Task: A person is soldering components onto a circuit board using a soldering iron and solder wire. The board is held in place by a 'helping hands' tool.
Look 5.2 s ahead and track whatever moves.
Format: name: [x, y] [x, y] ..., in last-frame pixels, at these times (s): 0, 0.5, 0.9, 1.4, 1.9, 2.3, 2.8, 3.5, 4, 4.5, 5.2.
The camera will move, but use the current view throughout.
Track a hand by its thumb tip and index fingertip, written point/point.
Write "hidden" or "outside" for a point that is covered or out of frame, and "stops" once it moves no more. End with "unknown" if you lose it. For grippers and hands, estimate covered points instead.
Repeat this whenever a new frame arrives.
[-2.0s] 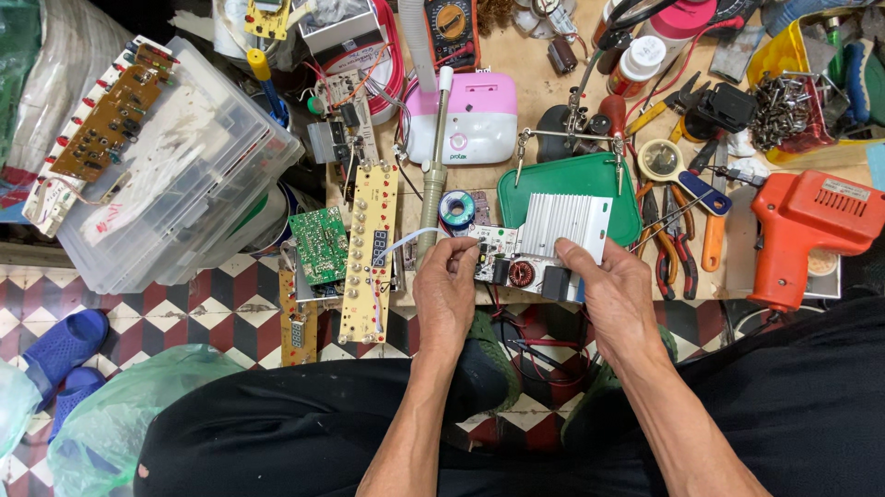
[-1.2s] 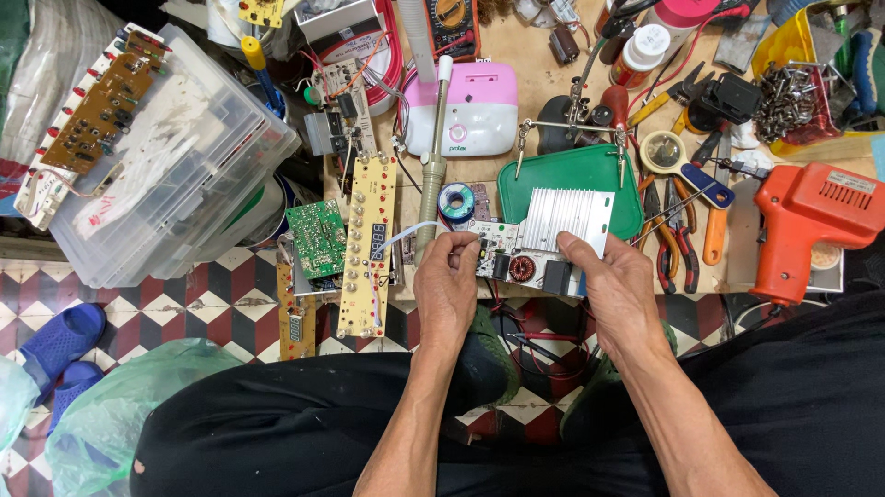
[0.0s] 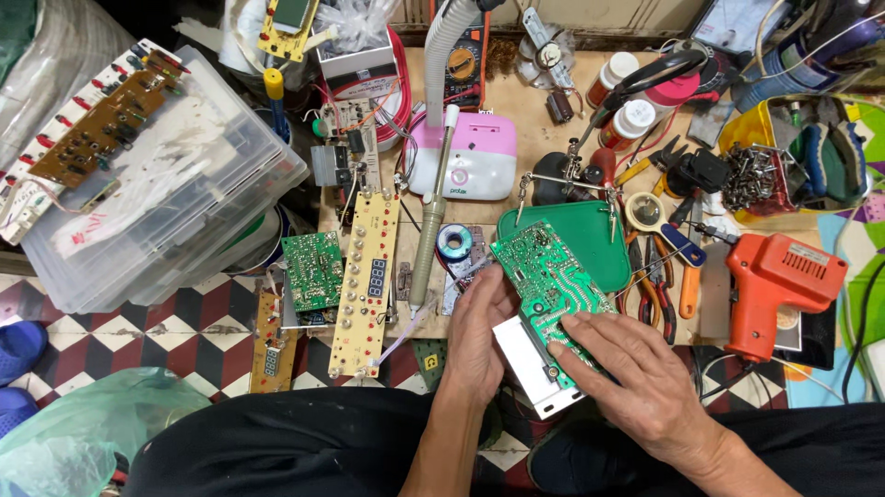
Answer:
green circuit board with silver heatsink: [549, 311] [529, 290] [520, 282] [524, 277] [531, 278] [515, 273] [529, 279] [522, 277] [523, 275] [523, 276] [538, 279]
orange soldering gun: [783, 277] [783, 277] [783, 277] [783, 277] [783, 277] [783, 277] [790, 269] outside [879, 347] [859, 346] [671, 254]
left hand: [497, 270]/[515, 259] [510, 271]/[502, 253] [497, 262]/[489, 247] [502, 256]/[490, 239] [507, 248]/[500, 236] [496, 247]/[494, 250] [507, 251]/[506, 248] [510, 248]/[490, 252] [509, 247]/[497, 242] [510, 249]/[498, 242] [514, 253]/[508, 245]
right hand: [594, 372]/[554, 346] [565, 354]/[550, 313] [560, 343]/[557, 293] [577, 334]/[580, 282] outside [770, 339]/[771, 320] [751, 279]/[733, 297] [820, 326]/[809, 343] [786, 362]/[770, 380] [775, 363]/[766, 373] [636, 294]/[636, 265]

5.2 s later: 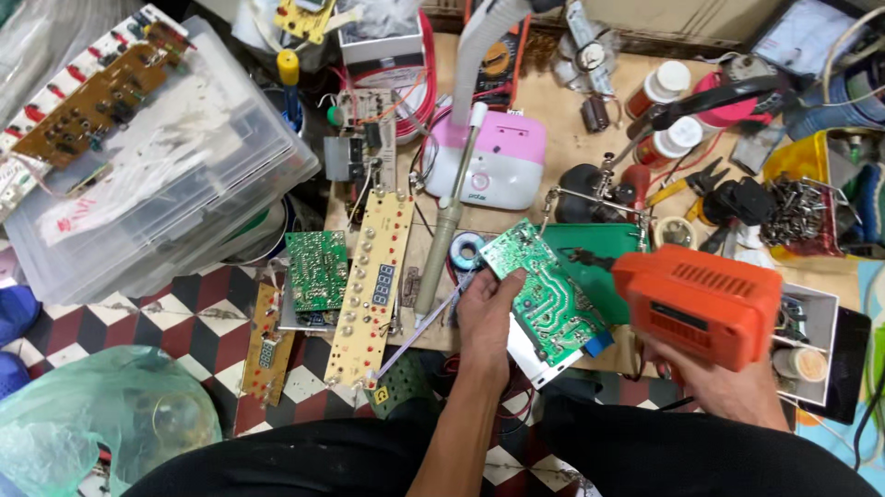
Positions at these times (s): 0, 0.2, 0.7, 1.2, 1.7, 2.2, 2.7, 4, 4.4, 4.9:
orange soldering gun: [696, 304] [658, 303] [648, 293] [651, 295] [643, 292] stops
right hand: [648, 333]/[652, 302] [614, 319]/[619, 289] [609, 328]/[625, 353] [622, 347]/[613, 339] [605, 327]/[620, 340] [605, 326]/[619, 338] [599, 316]/[607, 319] stops

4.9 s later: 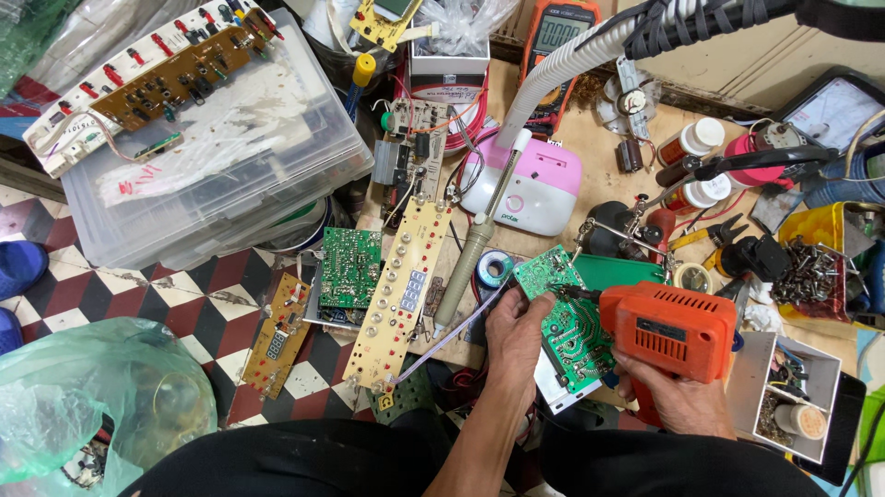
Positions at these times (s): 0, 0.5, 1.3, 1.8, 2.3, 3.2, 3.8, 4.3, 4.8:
right hand: [618, 354]/[623, 347] [617, 353]/[625, 345] [621, 355]/[626, 348] [617, 353]/[624, 352] [618, 351]/[626, 344] [626, 356]/[630, 365] [619, 352]/[625, 351] stops

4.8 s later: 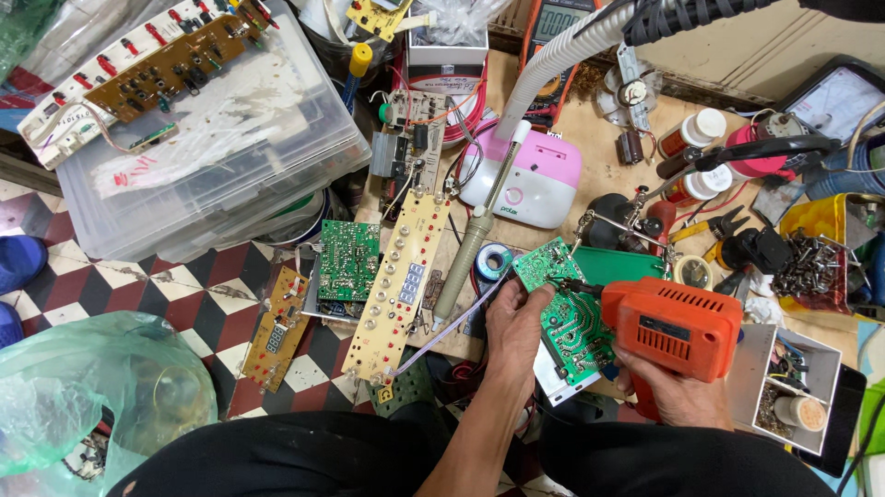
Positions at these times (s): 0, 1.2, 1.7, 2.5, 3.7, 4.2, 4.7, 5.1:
orange soldering gun: [672, 327] [673, 328] [668, 323] [699, 342] [816, 378] stops
right hand: [620, 348]/[624, 342] [622, 350]/[627, 348] [617, 346]/[623, 344] [641, 354]/[650, 358] unknown

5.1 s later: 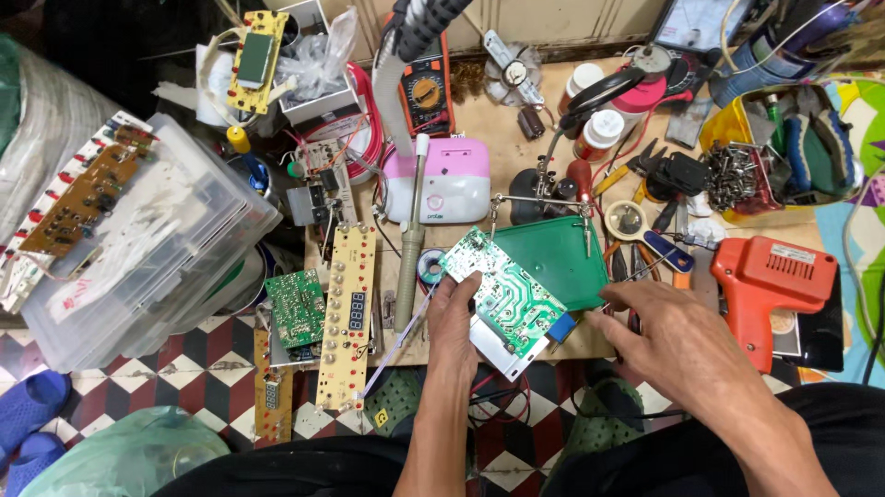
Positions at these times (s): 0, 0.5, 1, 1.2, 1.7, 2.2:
green circuit board with silver heatsink: [506, 302] [506, 300] [495, 295] [495, 297] [489, 341] [495, 377]
left hand: [478, 276]/[472, 270] [479, 276]/[474, 268] [477, 276]/[473, 267] [477, 278]/[473, 266] [471, 325]/[466, 299] [473, 359]/[470, 338]
right hand: [592, 318]/[604, 305] [535, 350]/[549, 280] [496, 375]/[515, 291] [495, 372]/[511, 293] [494, 425]/[509, 350] [489, 471]/[509, 383]

